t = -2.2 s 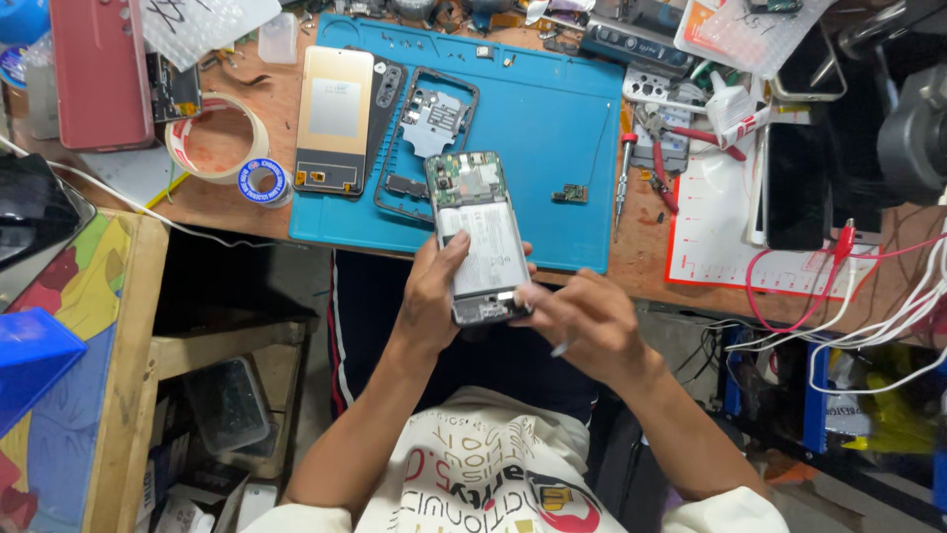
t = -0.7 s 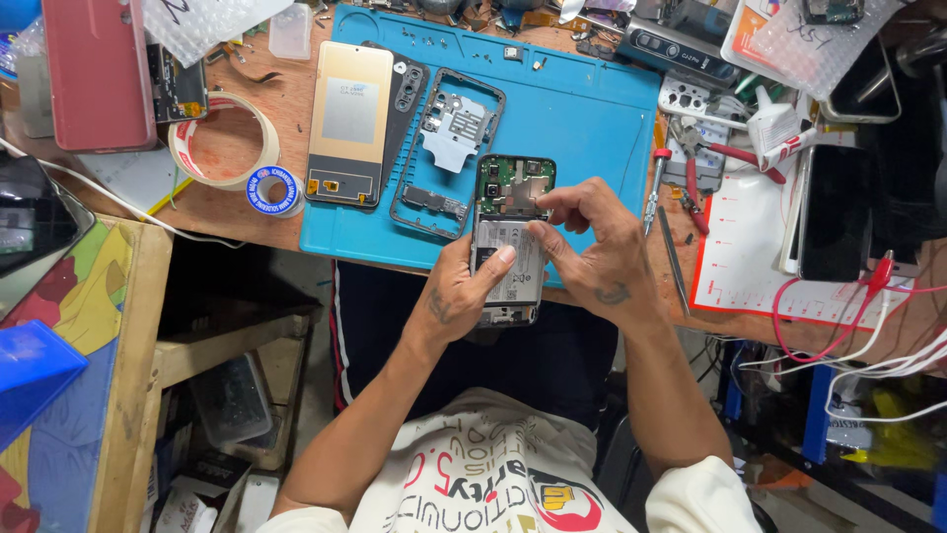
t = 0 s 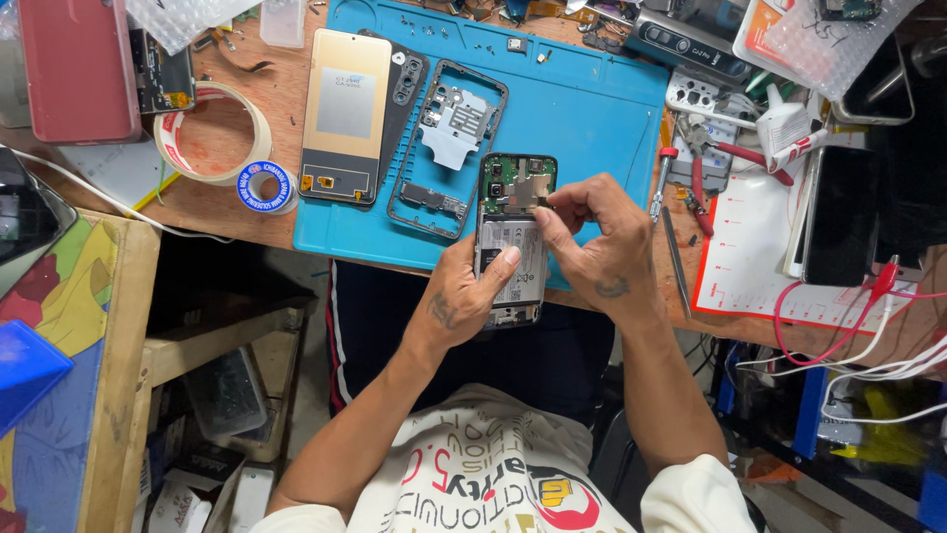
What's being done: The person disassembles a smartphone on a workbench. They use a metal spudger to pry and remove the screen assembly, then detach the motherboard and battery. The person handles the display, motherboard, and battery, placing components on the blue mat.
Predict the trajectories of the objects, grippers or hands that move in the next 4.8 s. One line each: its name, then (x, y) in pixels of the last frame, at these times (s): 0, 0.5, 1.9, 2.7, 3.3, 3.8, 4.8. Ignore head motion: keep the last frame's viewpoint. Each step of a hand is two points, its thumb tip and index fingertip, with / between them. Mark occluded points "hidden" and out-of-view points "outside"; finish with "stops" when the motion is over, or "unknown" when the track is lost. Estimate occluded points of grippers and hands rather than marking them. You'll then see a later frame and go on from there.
right hand: (540, 211)/(554, 202) (544, 211)/(555, 202) (533, 232)/(532, 209) (530, 230)/(535, 215) (624, 252)/(574, 272) (651, 256)/(573, 260) (609, 207)/(566, 239)

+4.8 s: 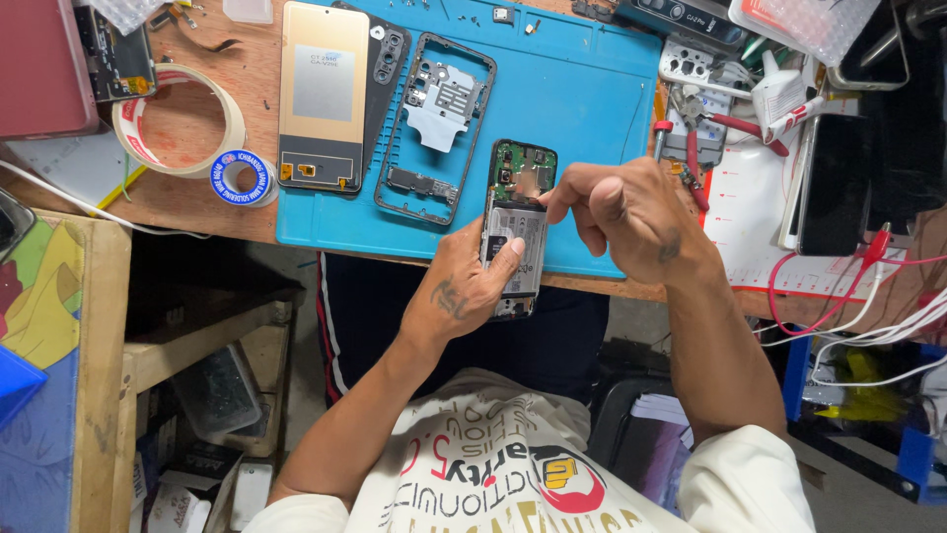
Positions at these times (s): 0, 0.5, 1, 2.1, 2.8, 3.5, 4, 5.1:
opened smartphone chassis with battery: (516, 231) (521, 232) (515, 230) (521, 231) (513, 257) (514, 262) stops
green phone motherboard: (522, 172) (530, 175) (521, 171) (527, 173) (521, 195) (520, 200) (516, 204) (510, 206)
metal spudger: (683, 235) (683, 235) (683, 235) (683, 235) (683, 235) (683, 235) hidden (690, 211)
left hand: (522, 241)/(525, 231) (524, 244)/(527, 236) (520, 238)/(526, 227) (524, 243)/(525, 231) (522, 212)/(530, 236) (520, 214)/(528, 235) (521, 219)/(526, 230) (517, 226)/(519, 218)
right hand: (616, 190)/(564, 222) (641, 136)/(566, 198) (638, 183)/(561, 226) (631, 160)/(570, 201) (621, 233)/(558, 241) (628, 247)/(559, 244) (676, 177)/(624, 192) (693, 241)/(711, 243)

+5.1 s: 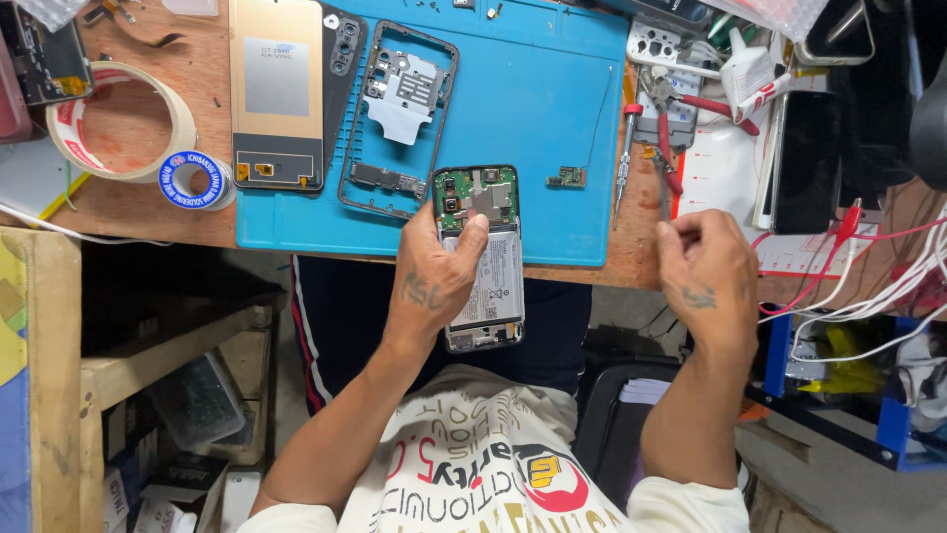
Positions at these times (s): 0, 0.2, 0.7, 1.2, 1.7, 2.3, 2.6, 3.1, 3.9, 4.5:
metal spudger: (663, 195) (733, 187) (623, 209) (592, 205) (608, 189) (603, 184) (595, 186) (609, 203) (610, 211) (518, 272)
left hand: (483, 217)/(487, 208) (487, 217)/(490, 206) (488, 218)/(492, 207) (489, 220)/(490, 208) (488, 218)/(491, 207) (485, 220)/(491, 209) (488, 217)/(493, 204) (500, 223)/(500, 216) (490, 229)/(495, 229) (471, 215)/(488, 233)
right hand: (667, 226)/(685, 228) (698, 214)/(721, 216) (565, 211)/(590, 198) (543, 207)/(565, 193) (558, 197)/(578, 188) (577, 197)/(575, 189) (577, 196)/(577, 186) (577, 209)/(588, 197) (574, 216)/(585, 206) (505, 251)/(502, 227)

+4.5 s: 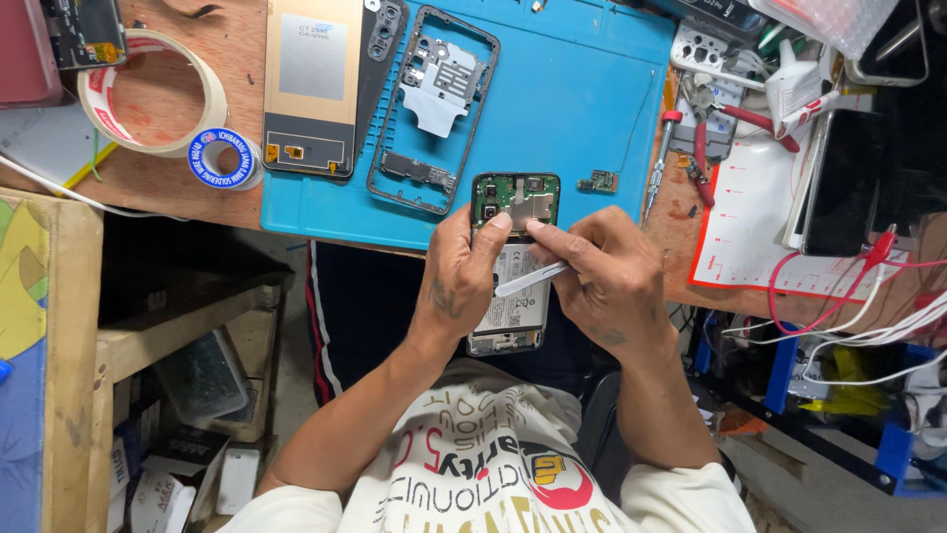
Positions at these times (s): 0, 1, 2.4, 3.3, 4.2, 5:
metal spudger: (547, 272) (538, 282) (651, 216) (649, 200) (646, 196) (655, 176)
left hand: (503, 211)/(516, 230) (520, 222)/(524, 219) (531, 229)/(524, 201) (531, 229)/(525, 196) (538, 231)/(519, 191) (540, 236)/(529, 200)
right hand: (534, 250)/(534, 226) (534, 263)/(534, 244) (602, 211)/(608, 204) (618, 202)/(611, 190) (619, 203)/(608, 191) (579, 196)/(576, 184)

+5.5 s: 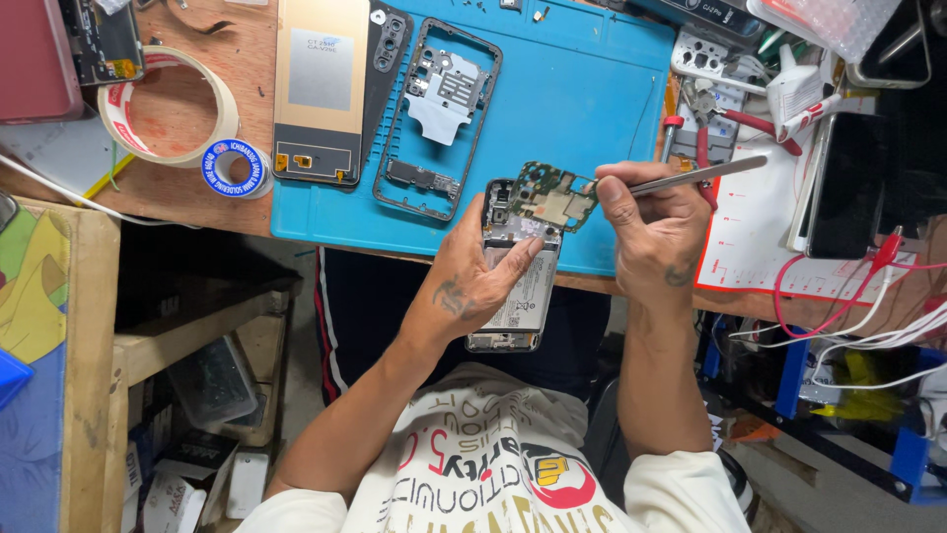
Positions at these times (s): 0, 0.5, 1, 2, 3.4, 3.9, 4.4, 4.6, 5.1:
opened smartphone chassis with battery: (515, 268) (514, 264) (509, 263) (515, 252) (528, 199) (527, 187) stops
green phone motherboard: (553, 197) (589, 124) (566, 118) (561, 116) (603, 103) (596, 125) (581, 140) (581, 152) (575, 152)
metal spudger: (684, 179) (717, 115) (664, 88) (689, 212) (685, 248) (685, 248) (685, 248) (685, 248) hidden
left hand: (540, 239)/(526, 207) (540, 239)/(518, 199) (534, 241)/(515, 199) (532, 234)/(509, 193) (538, 189)/(488, 117) (539, 213)/(496, 141) (551, 196)/(509, 128) (551, 195)/(525, 129) (542, 192)/(526, 139)
right hand: (608, 183)/(610, 175) (636, 109)/(640, 105) (605, 95)/(610, 97) (661, 228)/(691, 208) (629, 94)/(635, 93) (620, 108)/(624, 106) (606, 127)/(616, 123) (607, 139)/(615, 137) (616, 152)/(620, 150)

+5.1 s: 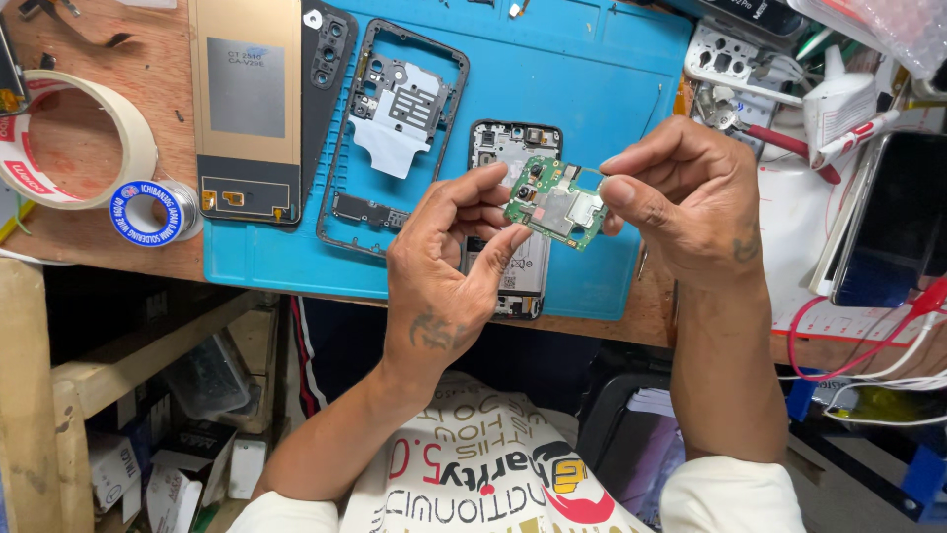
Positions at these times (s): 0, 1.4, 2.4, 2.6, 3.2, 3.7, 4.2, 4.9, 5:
green phone motherboard: (558, 203) (537, 214) (545, 237) (543, 236) (541, 227) (539, 186) (567, 186) (550, 180) (548, 183)
left hand: (523, 232)/(503, 168) (528, 246)/(488, 217) (523, 267)/(500, 253) (520, 269)/(498, 256) (520, 274)/(502, 259) (535, 235)/(501, 174) (569, 249)/(541, 177) (485, 197)/(539, 193) (488, 197)/(513, 183)
right hand: (616, 186)/(622, 179) (590, 188)/(583, 186) (582, 209)/(584, 214) (585, 204)/(583, 206) (587, 198)/(581, 187) (601, 195)/(608, 168) (628, 187)/(619, 160) (602, 181)/(597, 172) (603, 182)/(597, 173)

